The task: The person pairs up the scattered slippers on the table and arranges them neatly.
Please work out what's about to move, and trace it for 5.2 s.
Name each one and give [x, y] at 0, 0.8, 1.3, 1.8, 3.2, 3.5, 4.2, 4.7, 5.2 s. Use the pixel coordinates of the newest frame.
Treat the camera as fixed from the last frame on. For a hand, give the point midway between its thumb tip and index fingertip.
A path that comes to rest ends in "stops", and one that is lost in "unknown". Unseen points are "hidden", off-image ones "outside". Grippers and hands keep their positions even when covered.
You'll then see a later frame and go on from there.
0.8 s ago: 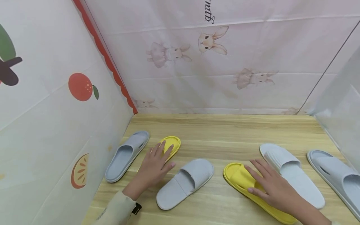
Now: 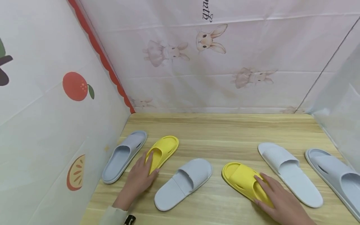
yellow slipper: [157, 156] [158, 156] [160, 155] [163, 151] [178, 140] [180, 138] [183, 135] [187, 133] [190, 132]
yellow slipper: [254, 189] [257, 188] [257, 185] [253, 180] [240, 155] [238, 152] [233, 145] [230, 141] [228, 139]
left hand: [153, 160] [152, 160] [153, 159] [158, 154] [175, 142] [177, 140] [181, 136] [184, 134] [188, 133]
right hand: [251, 188] [253, 187] [253, 183] [250, 174] [236, 150] [234, 146] [230, 140] [226, 136] [224, 134]

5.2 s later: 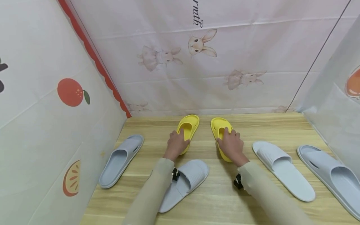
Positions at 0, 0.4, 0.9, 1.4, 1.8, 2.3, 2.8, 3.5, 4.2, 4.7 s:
yellow slipper: [186, 133] [189, 133] [193, 133] [196, 133] [199, 132] stops
yellow slipper: [223, 139] [222, 136] [221, 135] [220, 134] stops
left hand: [184, 135] [189, 134] [194, 139] [197, 135] [201, 134] [202, 133] [199, 137] [198, 147] [195, 160] [193, 167]
right hand: [219, 134] [218, 132] [216, 130] [214, 129] [213, 127] [213, 126] [219, 126] [234, 133] [257, 146] [265, 153]

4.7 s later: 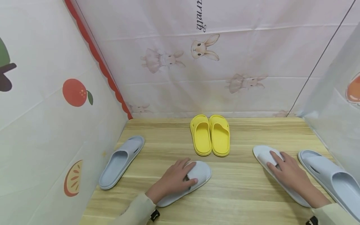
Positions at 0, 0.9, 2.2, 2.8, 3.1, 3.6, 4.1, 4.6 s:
light gray ribbed-strap slipper: [183, 183] [182, 184] [174, 182] [171, 180] [169, 179] [169, 177] [167, 175] [166, 172]
light gray ribbed-strap slipper: [283, 175] [280, 179] [261, 186] [251, 189] [246, 191] [235, 192] [222, 192] [209, 190]
left hand: [194, 170] [191, 173] [179, 165] [174, 162] [172, 161] [170, 158] [168, 156] [166, 154]
right hand: [266, 157] [263, 162] [244, 170] [234, 173] [229, 175] [218, 177] [205, 178] [195, 174]

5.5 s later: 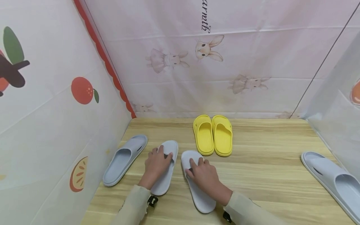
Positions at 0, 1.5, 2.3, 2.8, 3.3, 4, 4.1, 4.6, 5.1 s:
light gray ribbed-strap slipper: [165, 167] [162, 160] [163, 156] [163, 155] [163, 150] [164, 144] [164, 143] [165, 140] [166, 138]
light gray ribbed-strap slipper: [199, 181] [186, 163] [183, 157] [183, 156] [182, 150] [182, 142] [182, 141] [182, 139] [182, 138]
left hand: [165, 149] [160, 143] [162, 140] [161, 139] [161, 135] [162, 129] [162, 129] [164, 125] [164, 124]
right hand: [186, 165] [178, 150] [177, 143] [177, 143] [176, 138] [177, 131] [177, 131] [177, 129] [177, 128]

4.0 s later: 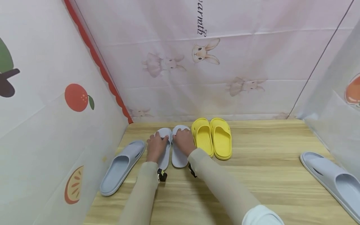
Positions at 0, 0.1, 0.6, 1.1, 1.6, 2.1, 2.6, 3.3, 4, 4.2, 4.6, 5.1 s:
left hand: [160, 134] [160, 133] [162, 130] [163, 128] [159, 127] [156, 130] [147, 132] [135, 144] [129, 150] stops
right hand: [176, 135] [176, 135] [176, 133] [176, 132] [176, 131] [180, 127] [200, 128] [235, 138] [284, 146] [298, 150] [326, 159] [324, 163]

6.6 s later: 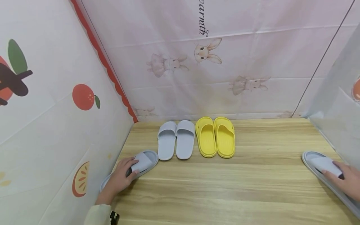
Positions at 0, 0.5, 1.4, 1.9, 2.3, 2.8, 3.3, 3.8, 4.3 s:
large blue-gray slipper: [129, 172] [130, 176] [135, 178] [140, 180] [148, 180] [162, 178] [174, 177] [186, 176] [196, 175]
large blue-gray slipper: [340, 180] [339, 180] [336, 181] [334, 181] [332, 180] [330, 179] [328, 180] [323, 179] [318, 179]
left hand: [136, 165] [138, 169] [143, 172] [149, 174] [156, 176] [171, 174] [183, 173] [195, 172] [206, 171]
right hand: [327, 163] [327, 163] [323, 165] [320, 165] [318, 165] [317, 165] [314, 165] [310, 164] [305, 164]

